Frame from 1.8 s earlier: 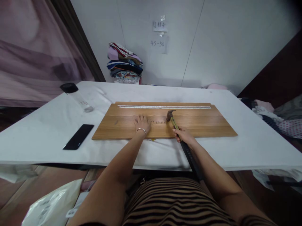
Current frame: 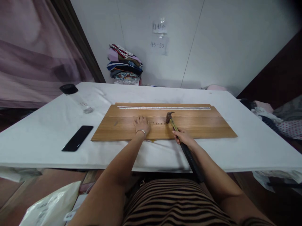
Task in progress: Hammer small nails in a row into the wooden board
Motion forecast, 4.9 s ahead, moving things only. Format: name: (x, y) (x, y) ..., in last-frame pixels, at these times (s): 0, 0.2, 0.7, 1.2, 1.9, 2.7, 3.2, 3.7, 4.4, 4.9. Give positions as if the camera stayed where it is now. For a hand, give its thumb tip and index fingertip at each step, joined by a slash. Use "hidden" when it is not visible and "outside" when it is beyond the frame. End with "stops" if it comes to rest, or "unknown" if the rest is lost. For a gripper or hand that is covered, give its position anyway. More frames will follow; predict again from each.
claw hammer with yellow and black handle: (182, 144) (182, 143) (182, 143) (182, 143) (182, 143) (182, 143) (182, 143) (161, 137) (153, 143) (156, 142)
left hand: (148, 121)/(146, 119) (148, 121)/(146, 119) (148, 121)/(146, 119) (148, 121)/(146, 119) (148, 121)/(146, 119) (148, 121)/(146, 118) (143, 118)/(143, 115) (170, 115)/(168, 119) (166, 120)/(166, 123) (170, 120)/(168, 123)
right hand: (171, 131)/(175, 134) (171, 131)/(175, 133) (171, 131)/(176, 134) (171, 132)/(175, 134) (171, 131)/(176, 134) (171, 132)/(176, 134) (171, 131)/(174, 132) (160, 127)/(161, 121) (196, 117)/(196, 116) (195, 118)/(194, 119)

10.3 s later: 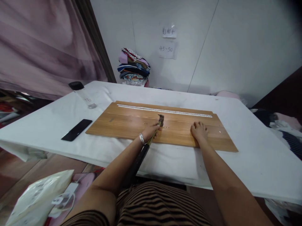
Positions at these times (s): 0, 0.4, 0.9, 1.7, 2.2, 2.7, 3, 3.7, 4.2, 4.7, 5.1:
left hand: (161, 124)/(162, 126) (161, 124)/(161, 125) (160, 124)/(161, 125) (159, 123)/(160, 125) (158, 122)/(157, 123) (157, 124)/(156, 126) stops

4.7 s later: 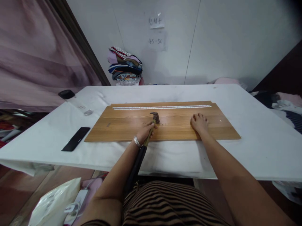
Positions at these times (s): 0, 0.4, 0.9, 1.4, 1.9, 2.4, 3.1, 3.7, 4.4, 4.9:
claw hammer with yellow and black handle: (144, 146) (145, 145) (145, 146) (147, 146) (145, 142) (153, 132) (179, 149) (174, 147) stops
left hand: (157, 123)/(156, 124) (157, 123)/(156, 124) (157, 123)/(156, 124) (158, 124)/(158, 124) (157, 119)/(156, 120) (155, 112)/(151, 112) (150, 122)/(153, 123) (136, 124)/(138, 121) stops
right hand: (193, 118)/(193, 117) (193, 118)/(192, 117) (193, 118)/(193, 117) (193, 118)/(193, 117) (193, 118)/(192, 118) (179, 121)/(176, 120) (168, 133)/(171, 134) (162, 133)/(167, 134) stops

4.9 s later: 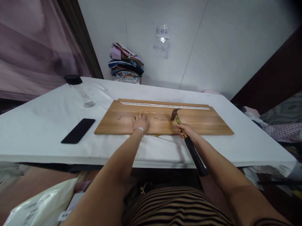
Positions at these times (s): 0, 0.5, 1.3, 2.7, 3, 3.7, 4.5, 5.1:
claw hammer with yellow and black handle: (186, 137) (187, 138) (187, 139) (196, 132) stops
small metal nail: (119, 117) (119, 117) (119, 117) hidden hidden hidden (165, 117) (173, 114)
left hand: (146, 118)/(146, 117) (146, 119)/(146, 117) (146, 120)/(146, 118) (119, 119)/(119, 119) unknown
right hand: (174, 125)/(179, 127) (176, 126)/(179, 127) (176, 128)/(178, 129) (189, 120)/(194, 123) stops

